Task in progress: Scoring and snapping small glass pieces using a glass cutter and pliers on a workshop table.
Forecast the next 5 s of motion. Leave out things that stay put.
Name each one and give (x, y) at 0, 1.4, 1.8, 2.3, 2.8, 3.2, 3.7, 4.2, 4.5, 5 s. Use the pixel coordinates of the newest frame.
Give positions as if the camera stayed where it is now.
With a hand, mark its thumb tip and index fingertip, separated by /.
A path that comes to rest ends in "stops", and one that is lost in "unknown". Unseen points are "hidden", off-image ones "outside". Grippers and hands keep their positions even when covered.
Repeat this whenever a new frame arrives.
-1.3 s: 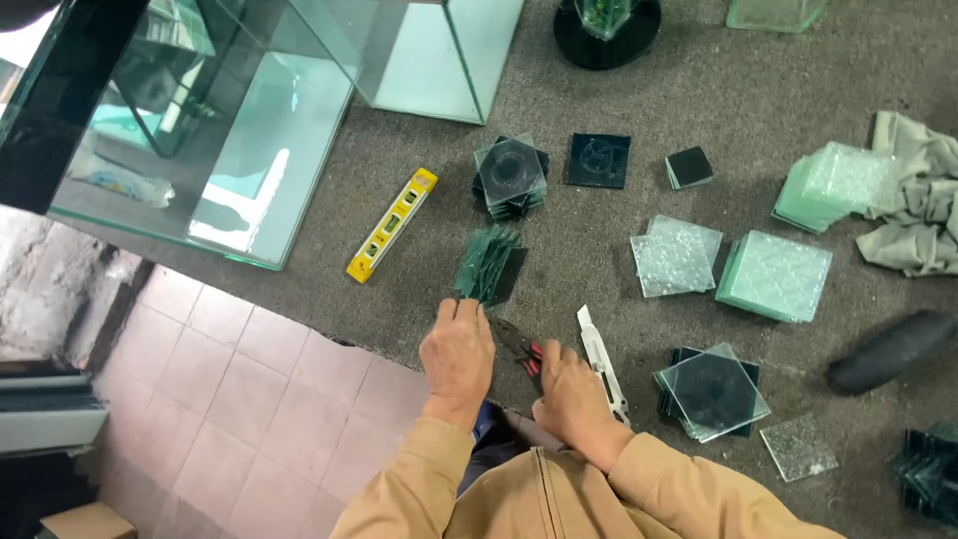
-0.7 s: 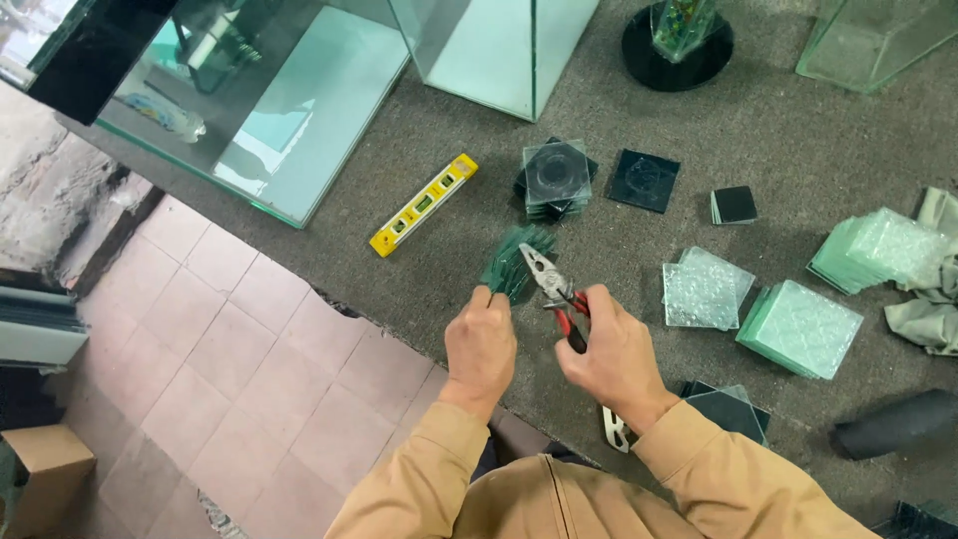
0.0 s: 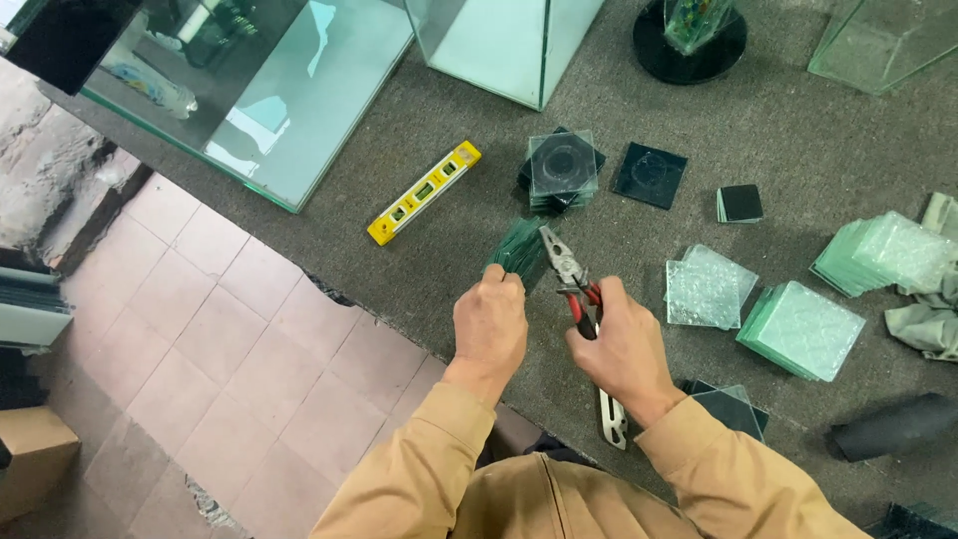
red-handled pliers: (573, 280) (570, 283) (575, 281) (596, 270) (582, 277) (562, 285) (562, 285) (564, 284) (582, 275) (578, 285)
right hand: (578, 330)/(591, 310) (584, 327)/(600, 302) (584, 326)/(600, 300) (594, 317)/(610, 298) (588, 319)/(599, 298) (574, 325)/(587, 300) (580, 324)/(593, 302) (577, 325)/(594, 306) stops

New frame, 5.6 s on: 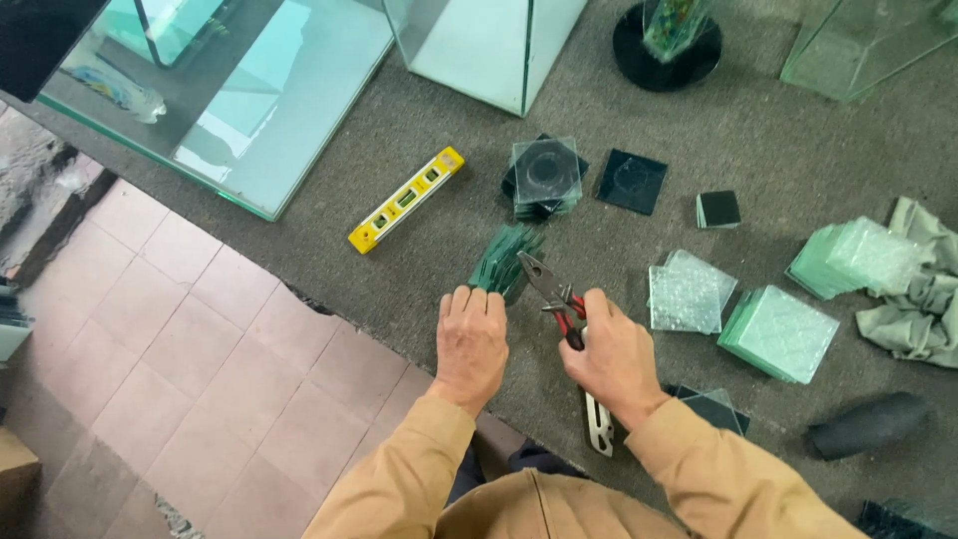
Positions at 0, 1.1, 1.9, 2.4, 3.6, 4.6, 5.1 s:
red-handled pliers: (555, 299) (568, 325) (527, 343) (529, 340) (559, 390) (557, 377) (557, 377)
thin dark metal blade: hidden hidden hidden hidden (491, 323) (532, 380) (513, 391)
left hand: (490, 312)/(492, 319) (487, 324)/(489, 330) (472, 349)/(481, 339) (480, 340)/(481, 347) (491, 336)/(484, 355) (505, 397)/(496, 398) (482, 427)/(470, 418)
right hand: (570, 343)/(587, 322) (578, 367)/(588, 345) (543, 373)/(555, 344) (550, 367)/(562, 343) (562, 429)/(576, 413) (535, 397)/(534, 414) (516, 411)/(518, 429)

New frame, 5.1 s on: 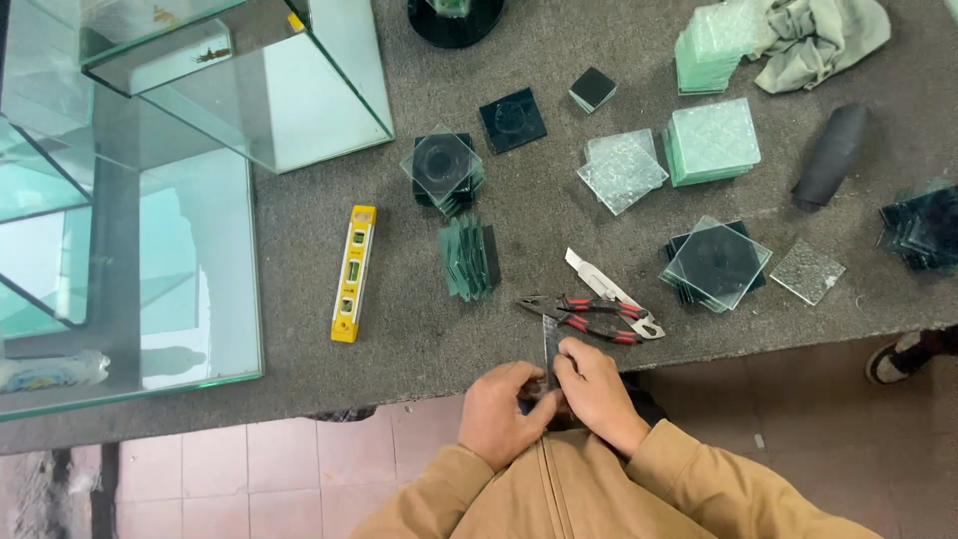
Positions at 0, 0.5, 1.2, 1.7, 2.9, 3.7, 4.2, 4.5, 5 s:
thin dark metal blade: (549, 347) (574, 364) (592, 304) (508, 269) (471, 251) (484, 263) (477, 246) (479, 246) (485, 248)
right hand: (564, 361)/(576, 373) (582, 382)/(591, 389) (609, 329)/(600, 312) (521, 302)/(512, 261) (482, 296)/(478, 251) (487, 303)/(492, 262) (485, 288)/(484, 256) (490, 298)/(486, 259) (497, 293)/(493, 262)

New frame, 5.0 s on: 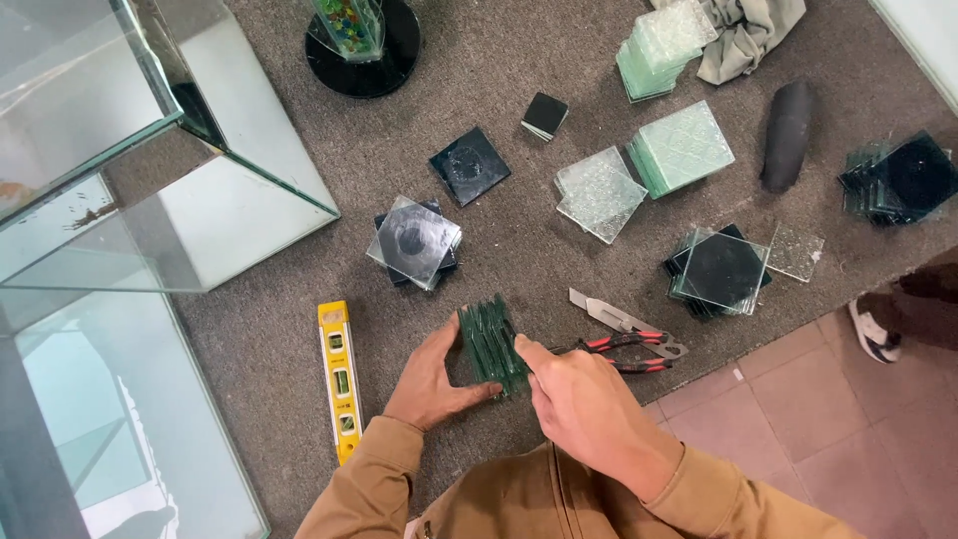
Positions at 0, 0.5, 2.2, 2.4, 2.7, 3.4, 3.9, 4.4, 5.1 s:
red-handled pliers: (617, 352) (617, 352) (617, 352) (617, 352) (600, 356) (633, 331) (591, 315) (588, 316) (591, 308)
thin dark metal blade: (510, 332) hidden (523, 397) (504, 412) (530, 381) hidden hidden hidden hidden
left hand: (502, 386)/(473, 309) (501, 381)/(461, 318) (533, 425)/(521, 425) (518, 440)/(505, 436) (536, 400)/(542, 417) (540, 382)/(554, 405) (528, 377)/(539, 390) (522, 382)/(532, 388) (524, 377)/(527, 381)
right hand: (542, 381)/(523, 345) (528, 388)/(514, 338) (622, 368)/(604, 329) (629, 378)/(595, 334) (637, 374)/(613, 340) (649, 361)/(638, 345) (615, 339)/(580, 318) (615, 333)/(580, 312) (608, 323)/(585, 301)

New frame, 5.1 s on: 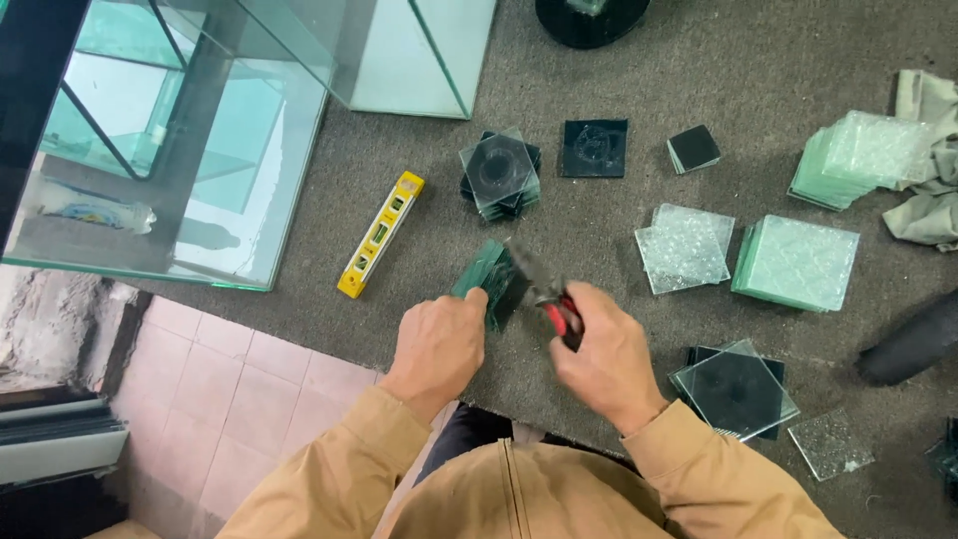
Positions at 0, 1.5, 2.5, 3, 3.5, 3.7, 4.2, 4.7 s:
red-handled pliers: (548, 296) (531, 299) (573, 325) (557, 371) (553, 344) (543, 319) (523, 310) (530, 311)
left hand: (469, 315)/(469, 321) (472, 315)/(465, 329) (469, 340)/(463, 356) (462, 341)/(460, 360) (462, 352)/(465, 363) (462, 354)/(470, 358) stops
right hand: (566, 334)/(564, 303) (561, 331)/(553, 284) (577, 367)/(580, 328) (566, 406)/(572, 358) (564, 381)/(570, 336) (556, 357)/(563, 314) (548, 342)/(544, 302) (560, 342)/(552, 302)

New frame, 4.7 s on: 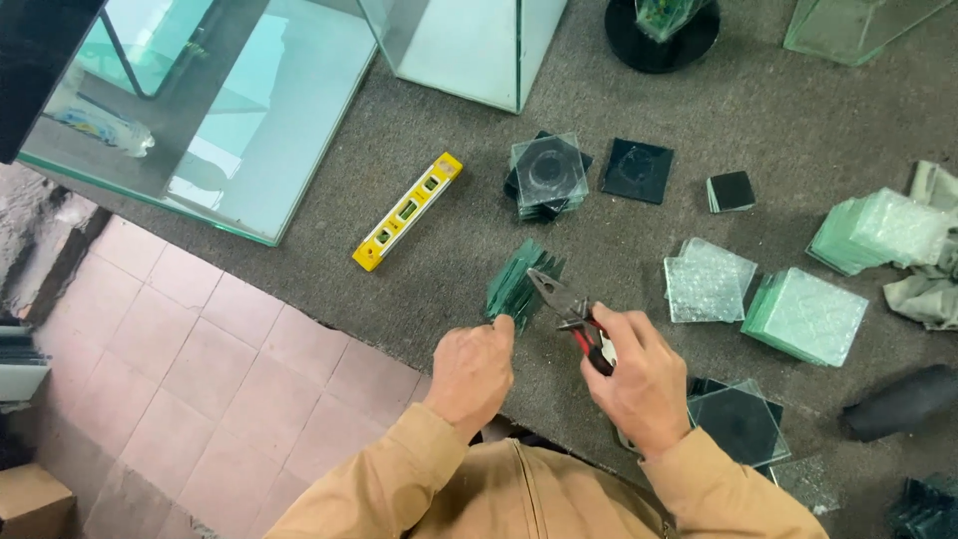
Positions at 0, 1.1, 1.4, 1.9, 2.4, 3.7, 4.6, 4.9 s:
red-handled pliers: (578, 317) (576, 316) (575, 319) (583, 322) (618, 359) (581, 337) stops
stack of green glass pieces: (521, 281) (521, 281) (521, 281) (521, 281) (521, 281) (521, 281) (510, 301) (507, 314)
thin dark metal blade: hidden hidden hidden hidden (524, 309) (610, 319) (599, 300) (599, 300)
left hand: (494, 351)/(504, 353) (496, 349)/(504, 346) (496, 348)/(502, 347) (496, 351)/(504, 343) (508, 328)/(496, 350) (519, 335)/(535, 231) (500, 343)/(520, 268) (514, 329)/(511, 292)
right hand: (596, 353)/(600, 313) (598, 350)/(603, 314) (597, 353)/(600, 317) (598, 354)/(605, 319) (599, 397)/(621, 370) (591, 336)/(597, 330) (527, 309)/(531, 292) (523, 332)/(529, 313)

